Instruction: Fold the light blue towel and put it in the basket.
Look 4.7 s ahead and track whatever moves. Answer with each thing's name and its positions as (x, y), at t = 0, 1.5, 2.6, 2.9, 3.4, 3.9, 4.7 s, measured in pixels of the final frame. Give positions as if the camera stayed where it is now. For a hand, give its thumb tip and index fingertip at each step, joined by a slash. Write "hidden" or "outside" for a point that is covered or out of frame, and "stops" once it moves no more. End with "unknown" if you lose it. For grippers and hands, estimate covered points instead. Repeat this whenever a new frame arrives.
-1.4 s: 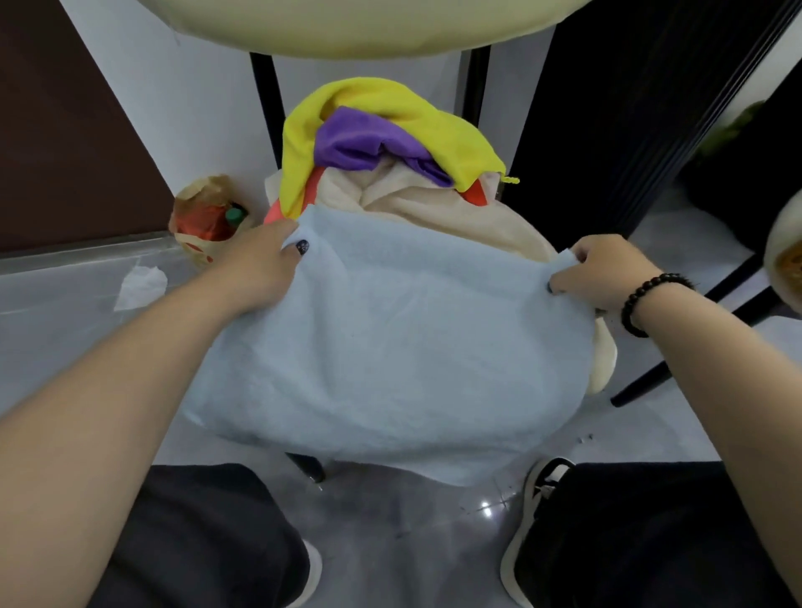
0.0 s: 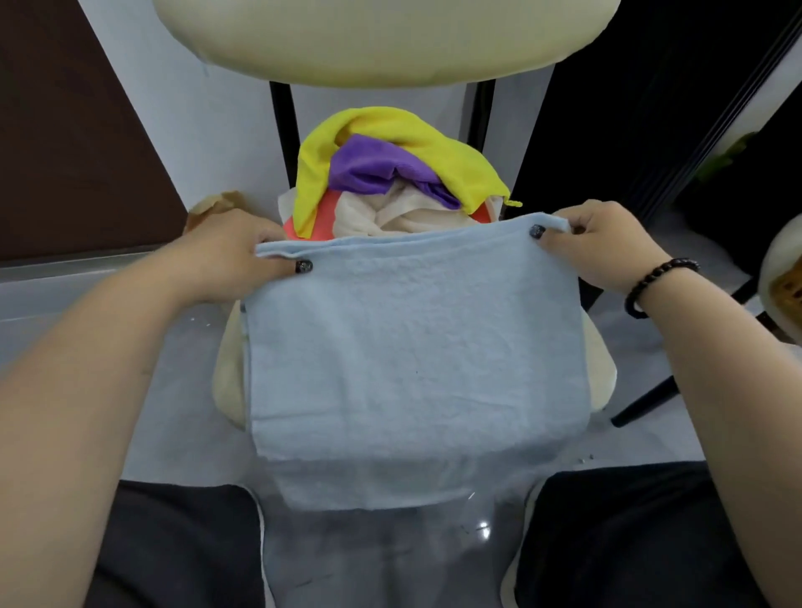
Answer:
light blue striped towel: (416, 364) (398, 387) (406, 291) (405, 298) (411, 319) (406, 338) (408, 345)
left hand: (315, 264)/(291, 274) (351, 244)/(335, 242) (297, 103)/(310, 98) (313, 123)/(315, 129) (289, 220)/(297, 222) (281, 343)/(298, 343) (255, 335)/(253, 288)
right hand: (540, 232)/(555, 255) (414, 236)/(421, 238) (532, 120)/(521, 113) (521, 150)/(514, 148) (548, 234)/(540, 234) (554, 378)/(540, 373) (542, 367)/(547, 369)

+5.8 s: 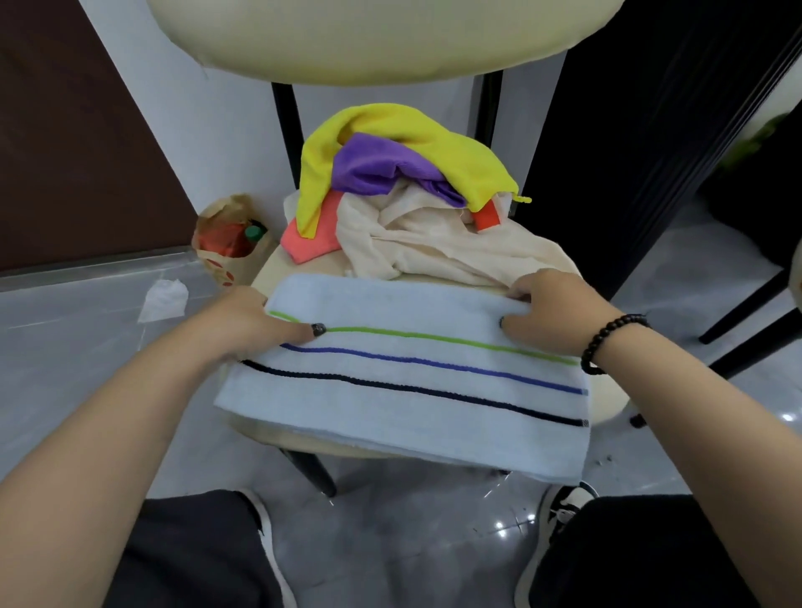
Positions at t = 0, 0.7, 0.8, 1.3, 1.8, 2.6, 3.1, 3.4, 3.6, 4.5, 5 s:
light blue striped towel: (411, 370) (451, 377) (439, 371) (419, 354) (425, 351) (418, 339) (418, 339) (418, 339) (418, 339) (412, 354) (422, 271)
bunch of colorful cloths: (401, 194) (401, 194) (401, 194) (401, 194) (401, 194) (405, 171) (391, 177) (434, 138) (499, 149) (462, 196) (496, 180)
left hand: (322, 330)/(283, 336) (418, 256)/(403, 237) (424, 251)/(411, 227) (398, 250)/(400, 221) (376, 239)/(363, 203) (388, 195)/(382, 164) (375, 181)/(360, 173) (403, 131)/(389, 122) (465, 138)/(438, 126) (348, 256)/(360, 239) (393, 100)/(396, 92)
right hand: (504, 316)/(509, 311) (526, 369)/(548, 371) (518, 366)/(543, 369) (495, 343)/(515, 347) (492, 331)/(538, 296) (396, 178)/(401, 161) (402, 180)/(403, 161) (443, 140)/(453, 119) (499, 140)/(512, 120) (473, 186)/(495, 160) (437, 198)/(420, 187)

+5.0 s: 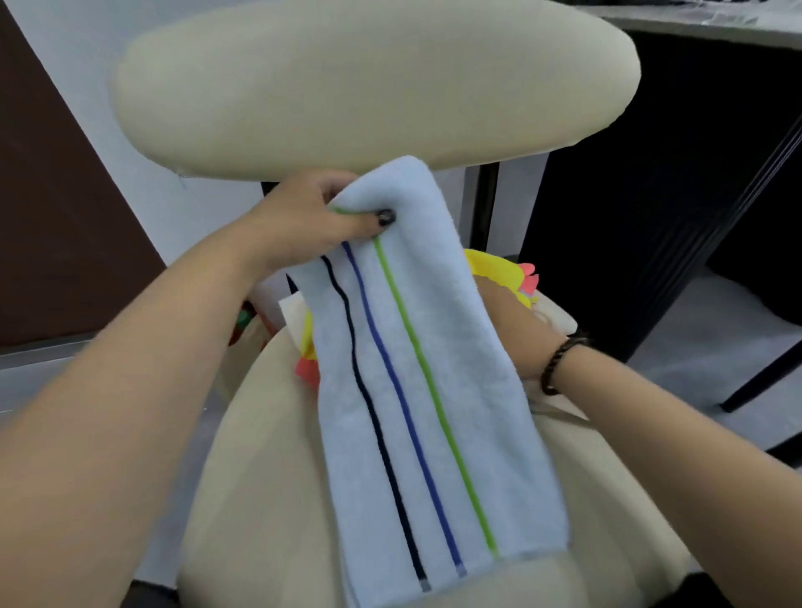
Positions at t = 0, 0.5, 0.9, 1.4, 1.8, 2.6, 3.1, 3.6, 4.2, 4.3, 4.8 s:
light blue striped towel: (426, 389) (433, 381) (417, 365) (415, 358) (412, 357) (416, 371) (411, 362) (409, 362) (414, 374) stops
bunch of colorful cloths: (501, 276) (509, 306) stops
left hand: (389, 215)/(391, 205) (410, 313)/(402, 272) (443, 599)/(456, 509) (356, 553)/(429, 509) (339, 524)/(391, 481) (365, 597)/(377, 521) (343, 522)/(412, 504) (374, 575)/(405, 534) (336, 553)/(379, 518) (340, 545)/(376, 519) (348, 523)/(383, 530)
right hand: (440, 311)/(420, 296) (480, 391)/(490, 354) (501, 475)/(513, 384) (521, 593)/(485, 537) (509, 559)/(465, 524) (528, 577)/(520, 580) (527, 554)/(496, 543) (508, 534)/(505, 524) (524, 553)/(502, 558) (520, 566)/(488, 562) (519, 511)/(492, 522)

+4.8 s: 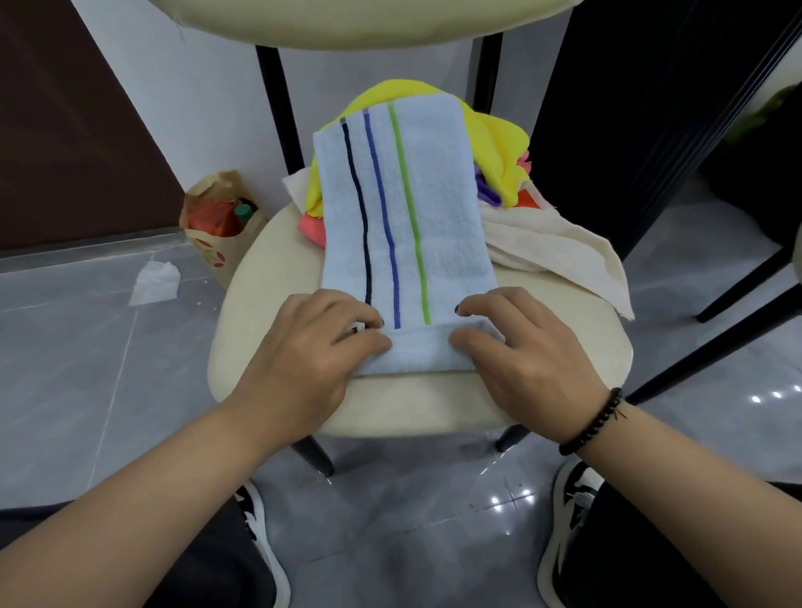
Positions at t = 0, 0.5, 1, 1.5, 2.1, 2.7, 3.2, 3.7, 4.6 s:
light blue striped towel: (403, 241) (403, 244) (409, 263) (409, 261) (412, 271) (412, 268) (418, 279) (407, 285) (413, 299)
left hand: (347, 331)/(375, 341) (348, 364)/(365, 334) (341, 346)/(350, 328) (345, 346)/(370, 330) (354, 352)/(365, 318) (375, 352)/(366, 319) (363, 341)/(370, 331) (366, 316)/(373, 321) (402, 352)/(395, 312)
right hand: (488, 328)/(466, 335) (473, 359)/(461, 331) (471, 329)/(464, 325) (473, 361)/(455, 326) (486, 344)/(471, 330) (471, 368)/(462, 330) (469, 339)/(458, 327) (469, 357)/(443, 318) (443, 333)/(431, 322)

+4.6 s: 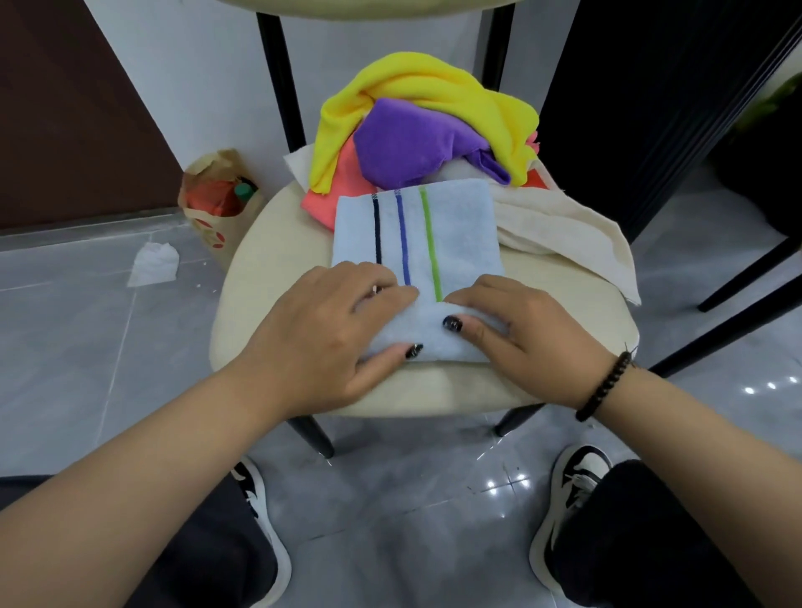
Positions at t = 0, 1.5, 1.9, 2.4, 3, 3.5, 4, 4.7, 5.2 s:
light blue striped towel: (420, 278) (429, 316) (400, 319) (394, 332) (380, 331) (408, 344) (420, 332) (549, 315) outside
left hand: (407, 332)/(401, 292) (406, 360)/(392, 315) (395, 318)/(387, 320) (390, 380)/(392, 341) (383, 371)/(378, 332) (389, 385)/(384, 324) (398, 294)/(371, 292) (527, 307)/(521, 296) outside
right hand: (450, 312)/(437, 302) (428, 329)/(453, 339) (425, 353)/(434, 310) (417, 358)/(415, 308) (412, 348)/(415, 290) (422, 365)/(430, 336) (418, 336)/(433, 315) (559, 317)/(522, 312) outside

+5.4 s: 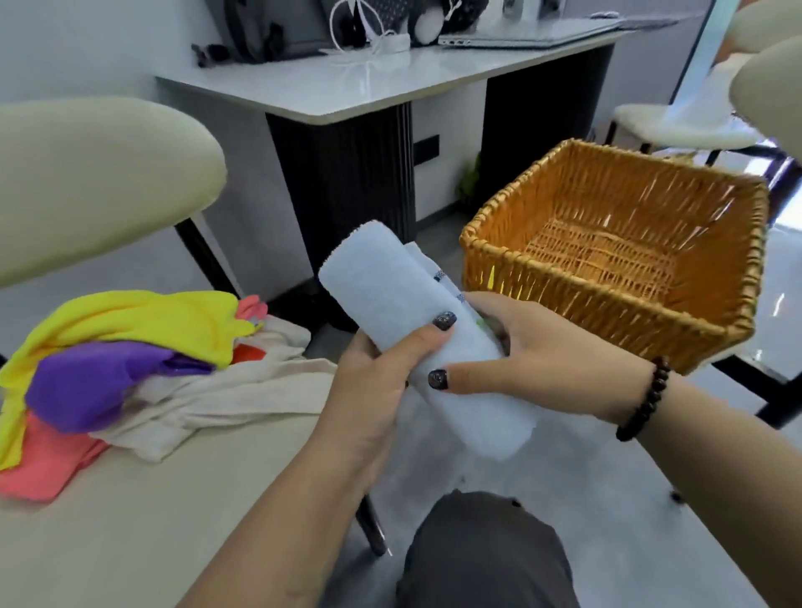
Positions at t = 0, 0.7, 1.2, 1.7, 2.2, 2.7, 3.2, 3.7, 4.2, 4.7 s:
light blue striped towel: (429, 338) (639, 231) (631, 267) (634, 257) (611, 259) (523, 246) (527, 246) (536, 252) stops
rolled yellow cloth: hidden hidden hidden (534, 297) (558, 219) (520, 173) (529, 179) (560, 225) (584, 247) (581, 272)
left hand: (449, 330)/(433, 303) (536, 303)/(543, 275) (559, 243)/(554, 268) (519, 300)/(526, 295) (564, 235)/(552, 218) (535, 181)/(521, 168) (543, 188)/(530, 176) (569, 239)/(545, 231) (561, 262)/(588, 229) (530, 208)/(546, 186)
right hand: (431, 378)/(429, 316) (629, 269)/(631, 260) (633, 303)/(617, 302) (627, 289)/(629, 293) (586, 266)/(590, 271) (504, 247)/(522, 269) (508, 255)/(521, 277) (592, 215)/(580, 247) (599, 230)/(562, 252) (585, 279)/(578, 274)

